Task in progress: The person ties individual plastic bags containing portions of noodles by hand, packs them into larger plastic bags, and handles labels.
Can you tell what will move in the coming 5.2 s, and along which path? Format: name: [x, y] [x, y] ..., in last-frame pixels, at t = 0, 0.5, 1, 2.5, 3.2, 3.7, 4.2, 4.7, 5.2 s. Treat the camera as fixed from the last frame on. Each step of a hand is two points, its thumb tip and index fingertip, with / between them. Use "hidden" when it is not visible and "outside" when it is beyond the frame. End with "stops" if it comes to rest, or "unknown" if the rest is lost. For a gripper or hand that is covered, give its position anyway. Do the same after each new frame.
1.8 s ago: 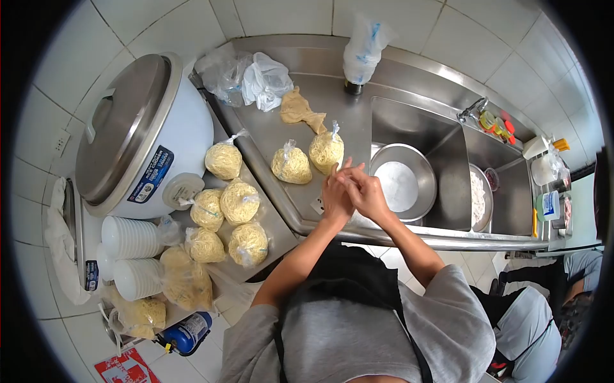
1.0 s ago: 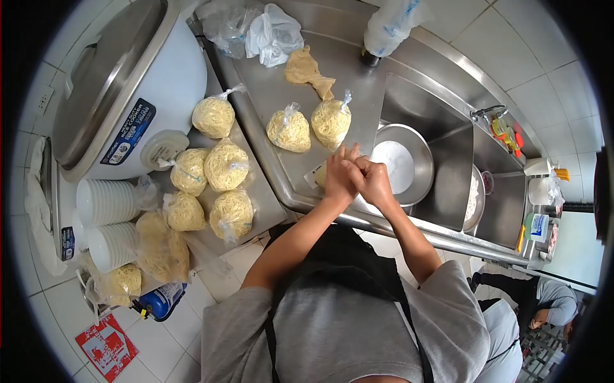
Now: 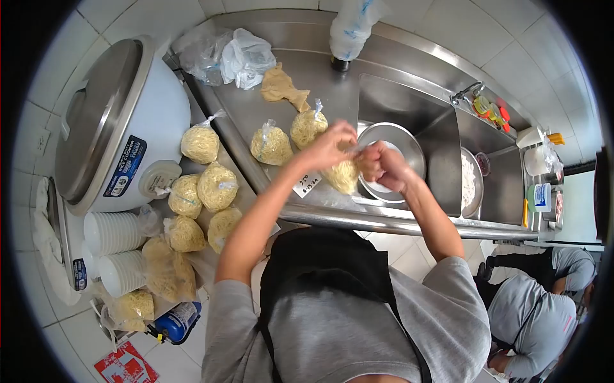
small bag of noodles: [342, 174] [438, 184] [330, 182] [318, 171] [262, 228] outside outside outside hidden
large clear plastic carrier bag: hidden hidden hidden outside outside outside outside outside [262, 320]
left hand: [355, 157]/[352, 148] [395, 156]/[405, 155] [330, 155]/[332, 152] [322, 170]/[320, 172] [250, 229]/[243, 223] outside outside unknown
right hand: [367, 147]/[380, 160] [388, 149]/[378, 167] [339, 162]/[333, 154] [328, 179]/[328, 176] [270, 231]/[247, 209] outside outside outside [236, 249]/[213, 244]

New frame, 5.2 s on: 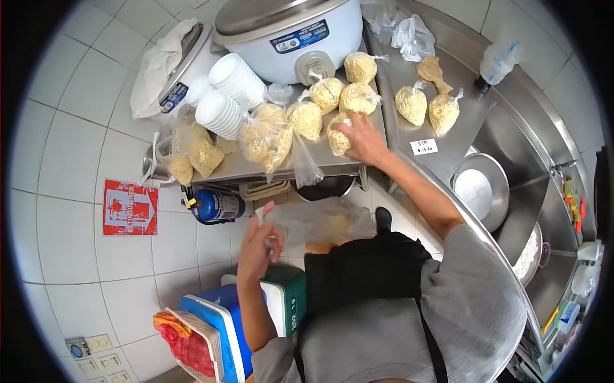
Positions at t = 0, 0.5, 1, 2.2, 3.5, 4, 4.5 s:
small bag of noodles: [360, 68] [360, 68] [360, 68] [360, 68] [367, 80] hidden hidden
small bag of noodles: [327, 94] [327, 94] [327, 94] [327, 94] [327, 94] [324, 95] [318, 216]
large clear plastic carrier bag: [321, 222] [355, 197] [324, 203] [346, 208] [318, 212] [316, 224] [315, 226]
left hand: [269, 228]/[272, 210] [336, 214]/[323, 189] [299, 227]/[287, 206] [316, 230]/[302, 204] [289, 233]/[278, 213] [285, 242]/[275, 221] [289, 235]/[279, 216]
right hand: [349, 147]/[337, 128] [328, 234]/[320, 218] [359, 113]/[354, 90] [326, 235]/[319, 227] [368, 88]/[367, 77] [328, 109]/[318, 90] [331, 210]/[327, 191]

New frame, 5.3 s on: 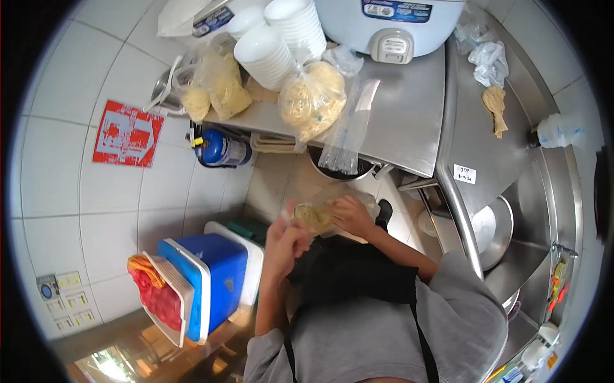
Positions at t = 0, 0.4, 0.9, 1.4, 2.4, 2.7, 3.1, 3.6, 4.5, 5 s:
large clear plastic carrier bag: [328, 214] [319, 214] [308, 222] [437, 147] [419, 118] [415, 111] stops
narrow clear plastic bag with white label: [349, 129] [349, 129] [349, 129] [349, 129] [349, 129] [336, 152] [312, 155] [270, 154] [266, 158] [252, 172]
left hand: [300, 231]/[296, 203] [278, 239]/[277, 209] [127, 303]/[129, 223] unknown
right hand: [337, 224]/[334, 201] [369, 213]/[368, 202] [437, 222]/[430, 216] unknown

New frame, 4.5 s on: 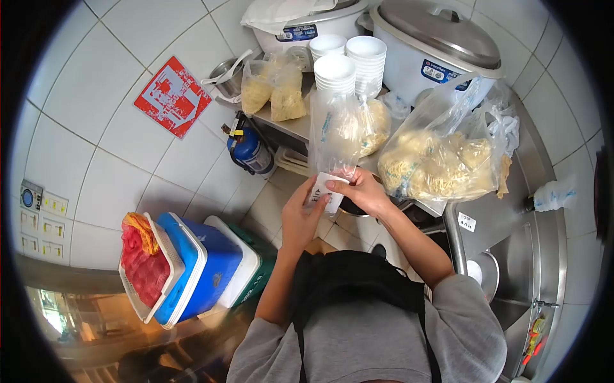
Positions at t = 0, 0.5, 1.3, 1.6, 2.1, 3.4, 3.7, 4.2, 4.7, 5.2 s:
narrow clear plastic bag with white label: [334, 153] [314, 162] [280, 202] [277, 202] [279, 198] [264, 195] [262, 194] [223, 232] [251, 356] outside
left hand: [327, 196]/[317, 178] [321, 204]/[314, 193] [290, 204]/[296, 193] [286, 201]/[291, 189] [280, 197]/[290, 183] [281, 188]/[277, 181] [270, 188]/[275, 182] [235, 225]/[240, 218] [246, 350]/[246, 343] outside
right hand: [329, 186]/[325, 181] [329, 199]/[320, 193] [312, 212]/[314, 211] [317, 208]/[315, 205] [319, 195]/[309, 191] [312, 200]/[312, 202] [314, 202]/[314, 202] [266, 229]/[269, 224] [269, 336]/[268, 332] [223, 363]/[227, 362]

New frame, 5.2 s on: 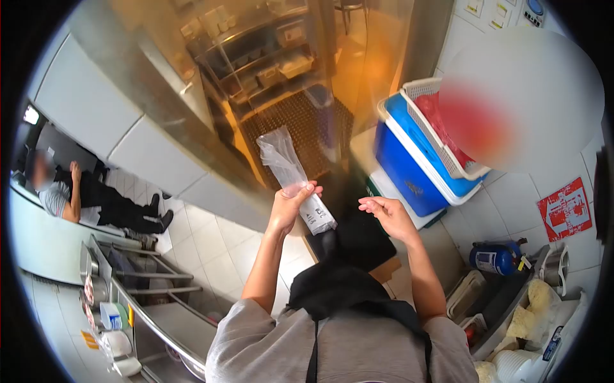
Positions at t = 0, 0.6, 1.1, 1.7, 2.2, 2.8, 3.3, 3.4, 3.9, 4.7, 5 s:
narrow clear plastic bag with white label: [296, 182] [218, 206] [165, 267] [126, 250] [116, 168] [125, 137] [114, 136] [114, 133] [116, 119] [127, 94] [131, 88]
left hand: [312, 185]/[315, 183] [231, 199]/[235, 197] [166, 254]/[168, 253] [126, 239]/[130, 240] [117, 165]/[120, 166] [127, 132]/[131, 133] [115, 131]/[118, 131] [116, 130]/[119, 130] [118, 120]/[120, 119] [127, 94]/[130, 96] [131, 88]/[134, 89]
right hand: [368, 204]/[362, 204] [249, 209]/[252, 208] [190, 252]/[195, 253] [141, 234]/[145, 233] [135, 152]/[139, 153] [151, 124]/[153, 131] [122, 128]/[125, 129] [118, 130]/[121, 131] [117, 120]/[119, 121] [146, 78]/[148, 80] [150, 78]/[151, 81]

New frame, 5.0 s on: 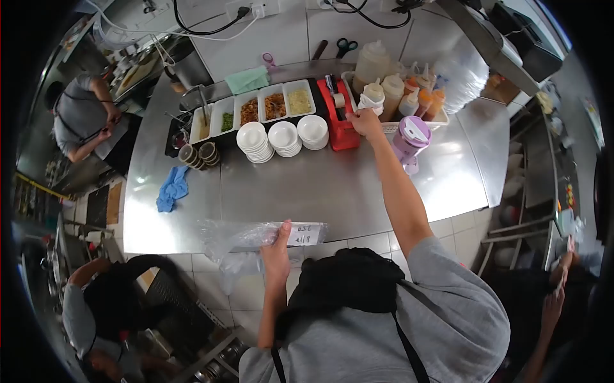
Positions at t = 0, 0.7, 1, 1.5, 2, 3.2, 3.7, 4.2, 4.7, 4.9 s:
narrow clear plastic bag with white label: [264, 236] [264, 202] [269, 200] [283, 207] [349, 209] [526, 177] [527, 164] [543, 170] [552, 145] [551, 137]
left hand: [286, 224]/[287, 221] [283, 194]/[286, 195] [289, 188]/[290, 189] [310, 196]/[310, 195] [381, 211]/[372, 202] [530, 177]/[530, 185] [529, 162]/[527, 168] [546, 175]/[542, 174] [551, 151]/[552, 146] [552, 142]/[550, 136]
right hand: [347, 116]/[354, 121] [358, 141]/[364, 143] [321, 183]/[325, 187] [322, 199]/[328, 204] [391, 220]/[404, 213] [538, 179]/[535, 174] [542, 161]/[544, 154] [547, 176]/[545, 175] [553, 146]/[554, 154] [552, 137]/[553, 144]

